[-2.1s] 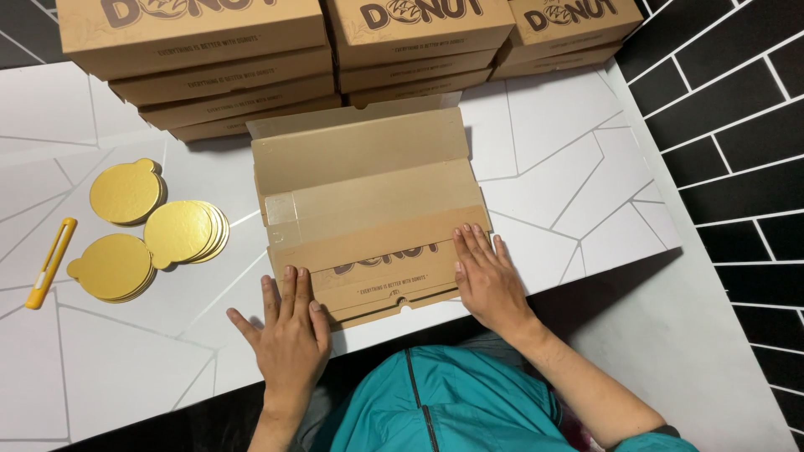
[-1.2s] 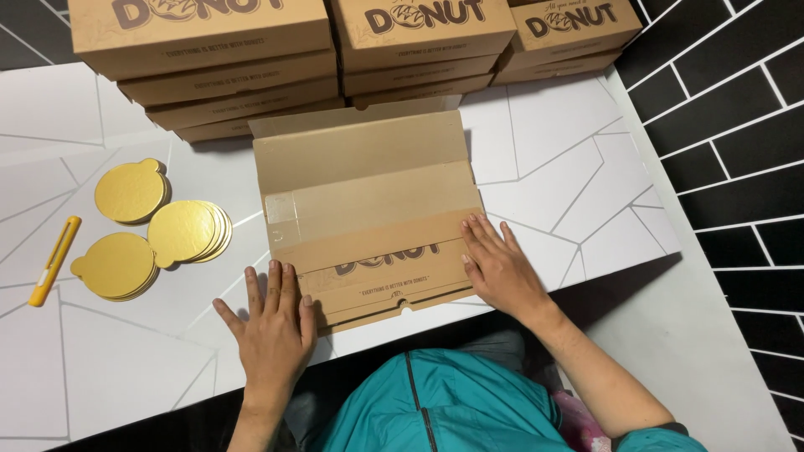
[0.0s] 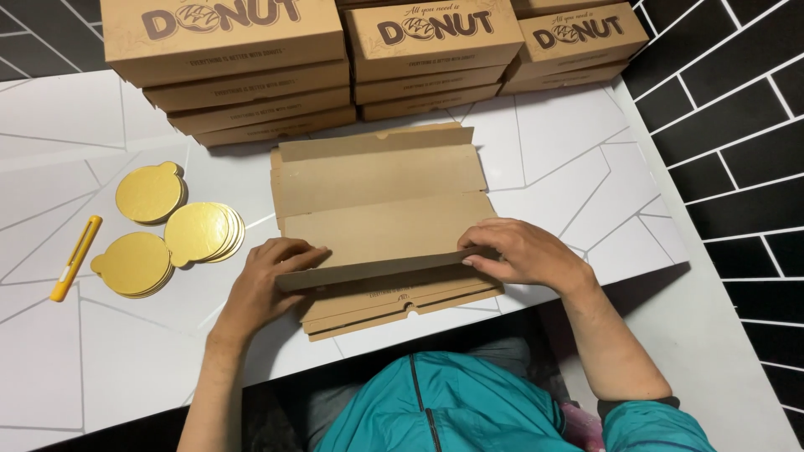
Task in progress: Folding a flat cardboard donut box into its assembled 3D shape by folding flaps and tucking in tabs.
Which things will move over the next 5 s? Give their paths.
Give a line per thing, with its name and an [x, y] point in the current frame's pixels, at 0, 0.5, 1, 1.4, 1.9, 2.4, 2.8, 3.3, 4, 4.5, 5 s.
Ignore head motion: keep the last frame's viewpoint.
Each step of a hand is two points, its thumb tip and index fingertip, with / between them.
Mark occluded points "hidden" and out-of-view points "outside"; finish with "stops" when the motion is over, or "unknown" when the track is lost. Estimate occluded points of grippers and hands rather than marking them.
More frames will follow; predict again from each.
flat brown cardboard donut box: [382, 213] [390, 211] [388, 201] [380, 196] stops
left hand: [320, 292]/[325, 248] [310, 274]/[301, 275] [319, 244]/[305, 247] [320, 214]/[284, 207] [320, 222]/[306, 198] [367, 266]/[364, 220] [363, 275]/[363, 234] [338, 277]/[318, 244] [322, 278]/[315, 239] [392, 263]/[389, 226] [301, 272]/[284, 240]
right hand: [466, 262]/[462, 252] [530, 264]/[512, 200] [479, 210]/[483, 213] [468, 198]/[492, 178] [461, 202]/[447, 191] [375, 279]/[369, 233] [401, 272]/[388, 232] [468, 248]/[472, 213] [453, 247]/[444, 213] [398, 259]/[390, 223] [476, 233]/[472, 207]

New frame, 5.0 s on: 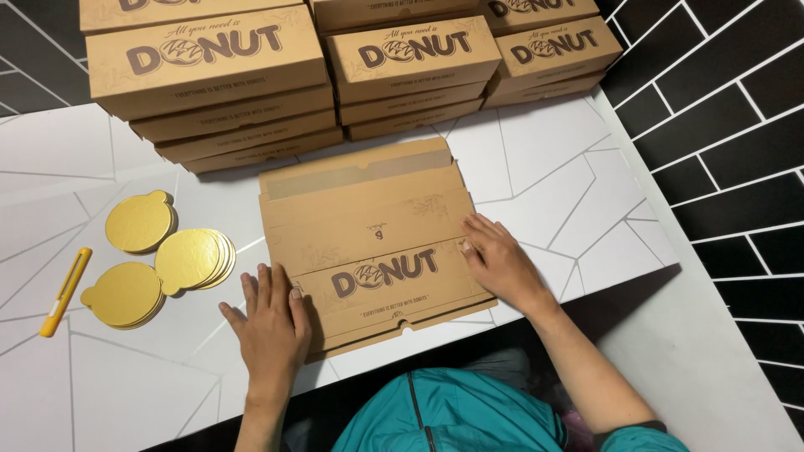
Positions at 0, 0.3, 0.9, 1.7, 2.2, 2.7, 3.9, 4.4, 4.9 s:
flat brown cardboard donut box: [368, 215] [370, 214] [381, 255] stops
left hand: [293, 296]/[276, 265] [297, 271]/[269, 247] [255, 322]/[286, 311] [417, 208]/[416, 170] [425, 195]/[420, 168] [418, 199]/[417, 167] [415, 199]/[417, 164] [418, 200]/[432, 170] [419, 200]/[412, 180]
right hand: [466, 248]/[461, 222] [463, 217]/[467, 194] [499, 249]/[477, 256] [444, 162]/[448, 158] [437, 165]/[429, 153] [431, 183]/[430, 161] [446, 198]/[454, 167] [461, 201]/[465, 175] [466, 194]/[463, 181]

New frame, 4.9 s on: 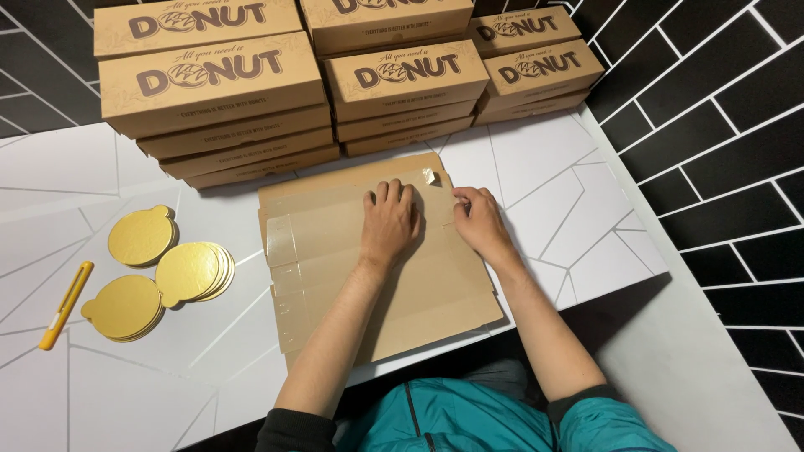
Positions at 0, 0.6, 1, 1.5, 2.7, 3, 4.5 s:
left hand: [415, 212]/[408, 192] [416, 215]/[405, 185] [408, 219]/[409, 184] [416, 216]/[409, 192] [415, 213]/[409, 192] [418, 236]/[400, 184] [434, 266]/[423, 224]
right hand: [460, 206]/[457, 194] [443, 203]/[442, 181] [417, 226]/[411, 212] [422, 214]/[419, 191] [449, 249]/[439, 223] [476, 239]/[459, 216] [450, 255]/[447, 208]

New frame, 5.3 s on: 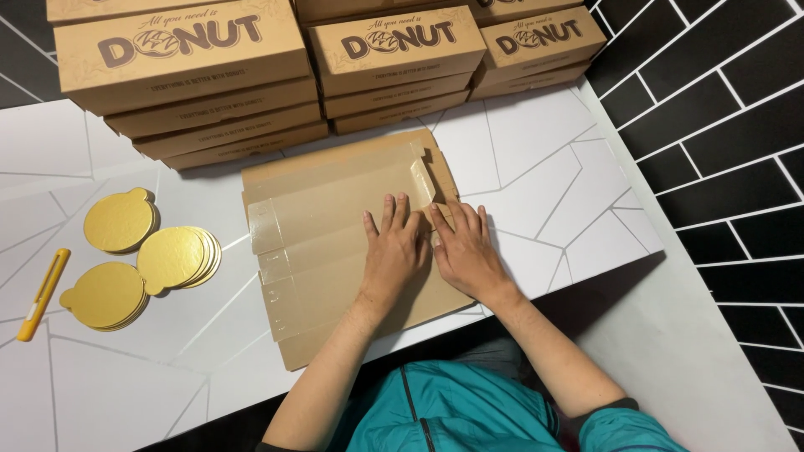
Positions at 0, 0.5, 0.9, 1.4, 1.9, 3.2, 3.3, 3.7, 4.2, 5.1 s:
left hand: [426, 239]/[422, 220] [424, 235]/[422, 221] [421, 235]/[419, 215] [421, 237]/[415, 208] [421, 245]/[435, 214] [422, 241]/[417, 214] [425, 241]/[416, 211] [423, 245]/[430, 221] [433, 257]/[433, 224] [431, 255]/[433, 239]
right hand: [438, 244]/[430, 209] [435, 249]/[432, 215] [446, 270]/[439, 238] [478, 251]/[472, 230] [474, 250]/[473, 232] [447, 255]/[434, 222] [446, 253]/[435, 221] [481, 245]/[471, 226] [459, 257]/[453, 230] [437, 263]/[439, 232]

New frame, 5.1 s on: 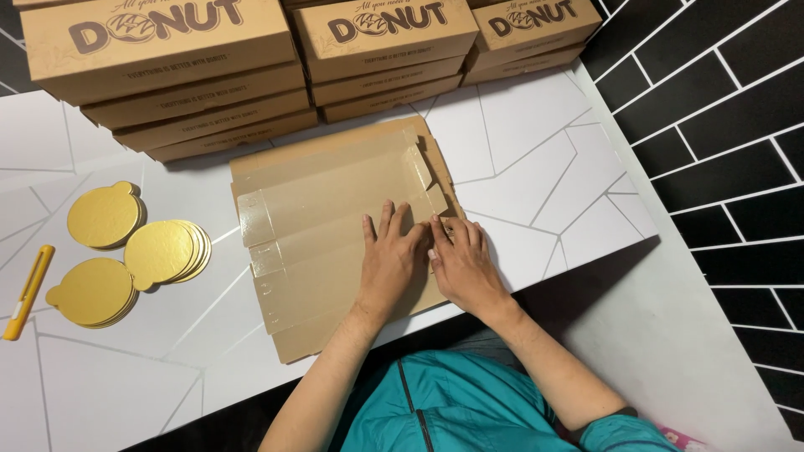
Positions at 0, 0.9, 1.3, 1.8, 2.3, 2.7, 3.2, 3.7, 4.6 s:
left hand: [425, 245]/[427, 228] [427, 244]/[428, 226] [425, 245]/[429, 227] [440, 258]/[418, 218] [455, 248]/[416, 212] [446, 247]/[416, 211] [446, 262]/[417, 215] [448, 263]/[418, 216] [436, 251]/[420, 215]
right hand: [432, 252]/[433, 221] [438, 257]/[435, 225] [464, 295]/[455, 266] [495, 279]/[492, 239] [482, 285]/[477, 258] [445, 305]/[440, 276] [456, 297]/[455, 270] [448, 292]/[447, 265] [466, 287]/[475, 276]

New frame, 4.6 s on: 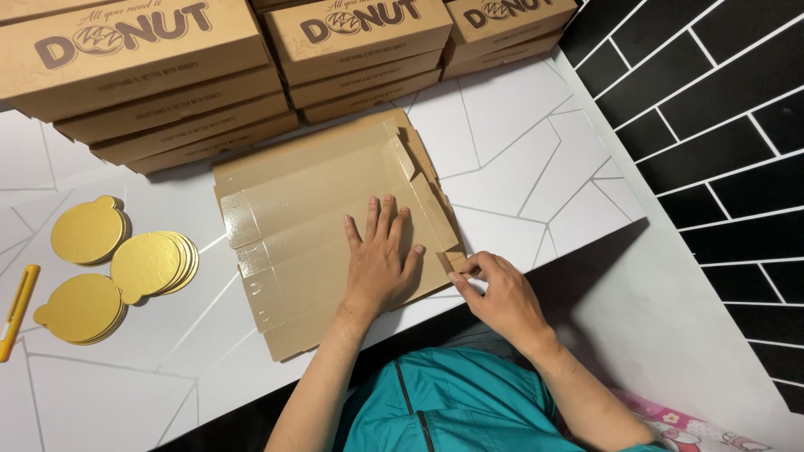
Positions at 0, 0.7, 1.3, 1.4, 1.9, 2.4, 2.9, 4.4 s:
left hand: [423, 246]/[406, 212] [398, 245]/[395, 206] [251, 199]/[219, 186] [249, 198]/[216, 185] [269, 209]/[258, 180] [262, 215]/[245, 180] [261, 209]/[242, 177] [263, 227]/[224, 220]
right hand: [454, 281]/[463, 270] [476, 254]/[476, 214] [272, 204]/[255, 178] [268, 203]/[254, 178] [273, 205]/[255, 175] [272, 205]/[254, 177] [275, 205]/[252, 178] [275, 209]/[242, 191]

